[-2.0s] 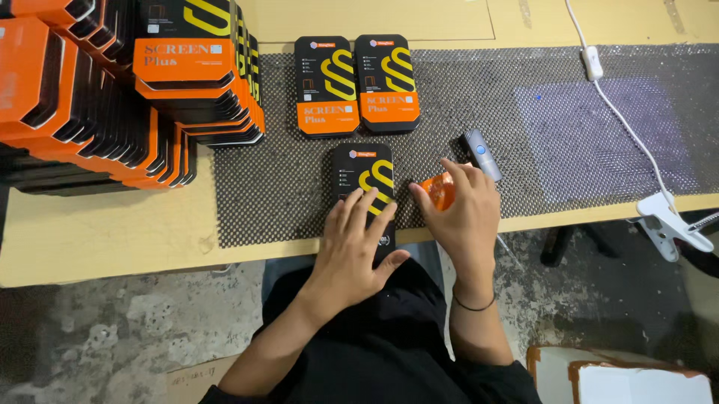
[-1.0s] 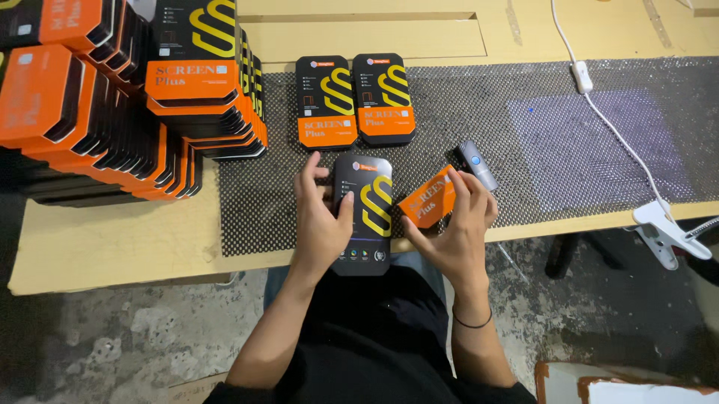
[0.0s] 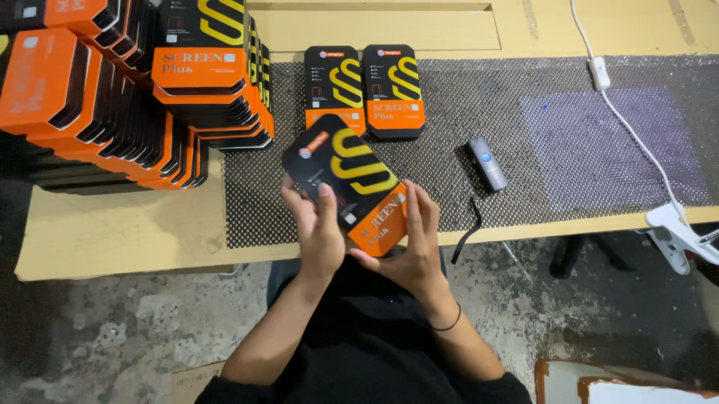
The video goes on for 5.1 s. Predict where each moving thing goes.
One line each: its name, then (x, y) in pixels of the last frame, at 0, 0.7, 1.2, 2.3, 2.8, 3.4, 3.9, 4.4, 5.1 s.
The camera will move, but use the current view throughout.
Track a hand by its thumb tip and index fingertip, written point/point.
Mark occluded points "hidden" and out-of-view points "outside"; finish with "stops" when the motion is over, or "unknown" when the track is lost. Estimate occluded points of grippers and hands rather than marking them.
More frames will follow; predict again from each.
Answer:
black tin case with yellow logo: (343, 180) (329, 183) (334, 119) (393, 89) stops
orange Screen Plus sleeve: (382, 222) (361, 229) (347, 174) (396, 116) stops
black tin case with yellow logo: (334, 88) (334, 88) hidden (319, 96) (323, 94) (335, 166) (345, 166) (352, 166) (351, 175)
orange Screen Plus sleeve: (345, 118) (345, 118) hidden (315, 127) (315, 126) (346, 205) (359, 226) (429, 188) (441, 188)
left hand: (325, 187)/(296, 167) (298, 183)/(270, 157) (274, 189)/(285, 167) (300, 198)/(314, 192) (302, 199)/(318, 197) (324, 188)/(327, 176) (337, 200)/(357, 174) (372, 203)/(361, 175) (385, 237)/(342, 195)
right hand: (350, 247)/(413, 184) (386, 227)/(386, 178) (365, 170)/(355, 131) (306, 156)/(324, 94) (295, 134)/(337, 91) (330, 227)/(367, 160) (336, 245)/(389, 179) (403, 201)/(446, 166) (393, 229)/(378, 203)

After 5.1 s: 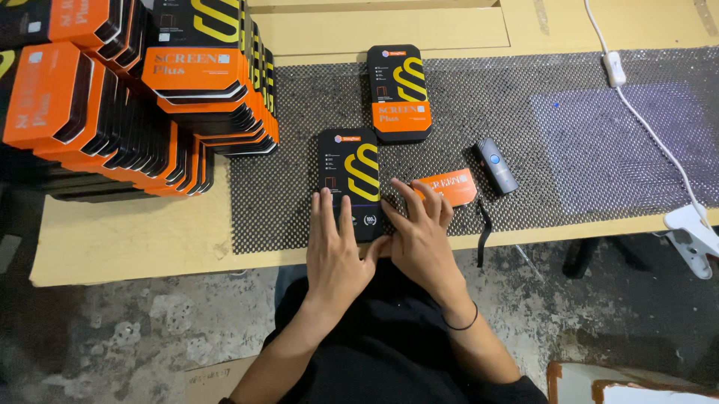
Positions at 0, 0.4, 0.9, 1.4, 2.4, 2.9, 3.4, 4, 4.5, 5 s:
black tin case with yellow logo: (349, 183) (339, 179) (288, 196) stops
phone LCD screen with orange back and flex cable: hidden hidden (346, 185) (345, 185) (356, 190) (345, 222) (354, 195) (366, 170) (356, 169) (358, 169)
left hand: (389, 240)/(346, 198) (382, 232)/(344, 196) (324, 235)/(307, 213) (368, 239)/(331, 207) (338, 212)/(338, 188) (338, 160)/(337, 158) (360, 239)/(365, 234) (309, 306)/(303, 294) (301, 329)/(288, 322) (452, 363)/(442, 336)
right hand: (397, 231)/(382, 205) (392, 228)/(378, 208) (359, 181)/(364, 148) (346, 161)/(359, 130) (361, 244)/(362, 248) (350, 267)/(351, 270) (362, 247)/(363, 234) (372, 230)/(374, 211) (360, 239)/(365, 217) (375, 234)/(368, 204)

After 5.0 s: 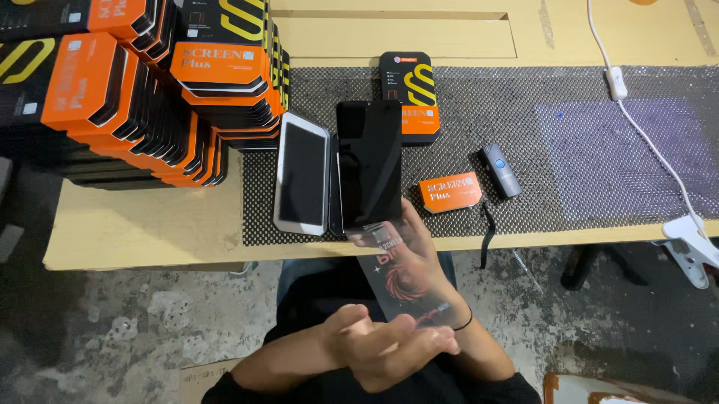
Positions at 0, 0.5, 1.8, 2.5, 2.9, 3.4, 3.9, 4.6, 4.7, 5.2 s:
phone LCD screen with orange back and flex cable: (370, 165) (370, 168) (368, 172) (354, 210) (363, 210) (375, 192) (375, 189) (381, 184) (378, 178) (351, 160)
left hand: (457, 351)/(449, 323) (477, 361)/(473, 346) (383, 239)/(338, 181) (357, 180)/(342, 172) (322, 160)/(333, 192) (371, 213)/(371, 226) (365, 206)/(361, 209) (404, 242)/(378, 184) (376, 228)/(378, 184) (374, 225)/(352, 167)
right hand: (384, 228)/(378, 200) (399, 261)/(381, 208) (378, 232)/(382, 202) (383, 262)/(372, 235) (388, 261)/(379, 233) (396, 246)/(390, 218) (394, 246)/(390, 215) (381, 243)/(381, 218) (371, 243)/(380, 220) (428, 244)/(388, 233)

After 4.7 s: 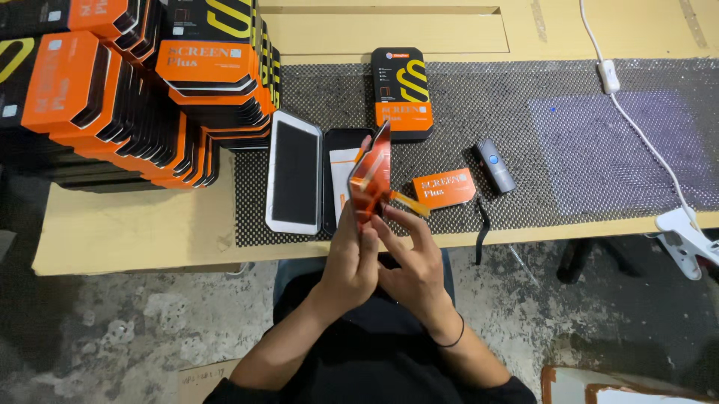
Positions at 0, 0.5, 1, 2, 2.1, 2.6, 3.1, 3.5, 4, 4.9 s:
phone LCD screen with orange back and flex cable: (372, 177) (344, 159) (359, 161) (354, 140) (337, 123) (324, 99) (333, 104) (332, 104) (401, 183) (421, 235)
left hand: (371, 227)/(372, 183) (369, 225)/(346, 166) (355, 213)/(352, 165) (352, 195)/(333, 140) (342, 183)/(319, 129) (327, 160)/(304, 107) (334, 161)/(314, 111) (341, 165)/(317, 113) (397, 271)/(377, 178) (356, 245)/(387, 230)
right hand: (366, 243)/(375, 219) (423, 243)/(383, 233) (378, 235)/(379, 235) (378, 235)/(361, 243) (374, 246)/(358, 236) (371, 283)/(367, 279) (379, 295)/(375, 285) (381, 297)/(374, 287) (400, 255)/(407, 236) (428, 223)/(446, 216)

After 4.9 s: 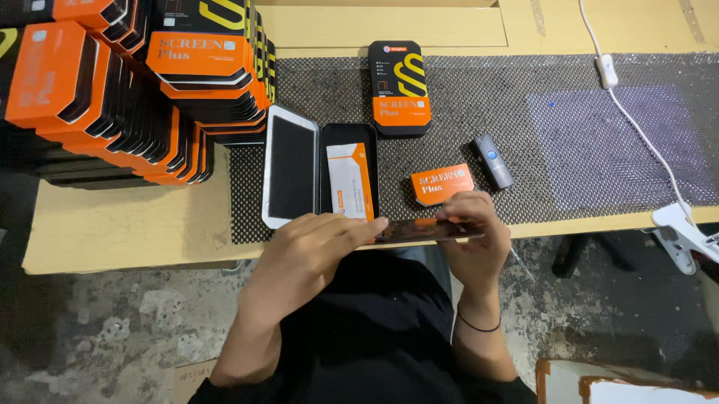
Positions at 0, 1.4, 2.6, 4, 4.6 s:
phone LCD screen with orange back and flex cable: (421, 231) (401, 263) (384, 261) (385, 228) (402, 250)
left hand: (356, 241)/(388, 226) (367, 231)/(360, 239) (390, 273)/(382, 259) (323, 230)/(326, 236) (383, 220)/(368, 222)
right hand: (428, 219)/(446, 212) (441, 274)/(444, 257) (405, 274)/(404, 257) (422, 215)/(429, 222) (430, 286)/(427, 275)

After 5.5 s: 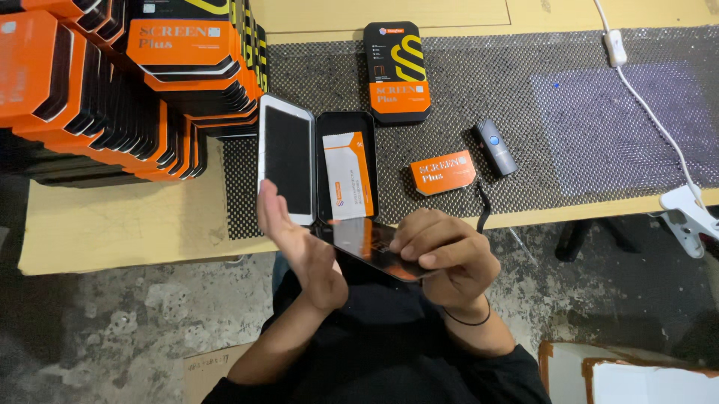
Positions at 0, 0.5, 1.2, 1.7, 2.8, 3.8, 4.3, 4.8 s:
phone LCD screen with orange back and flex cable: (376, 249) (375, 249) (417, 192) (351, 173) (373, 168) (357, 162) (344, 159) (347, 158)
small gray handheld scanner with strap: (495, 147) (495, 147) (495, 147) (495, 147) (495, 147) (512, 145) (452, 231) (398, 251)
left hand: (332, 250)/(265, 190) (376, 269)/(370, 274) (285, 246)/(257, 222) (345, 204)/(327, 158) (375, 212)/(353, 157) (365, 201)/(341, 155) (349, 197)/(325, 154) (349, 198)/(326, 153)
right hand: (425, 274)/(419, 266) (387, 268)/(378, 280) (487, 196)/(478, 190) (394, 219)/(391, 201) (492, 171)/(507, 144) (491, 148)/(527, 125) (436, 233)/(443, 232) (397, 264)/(379, 255)

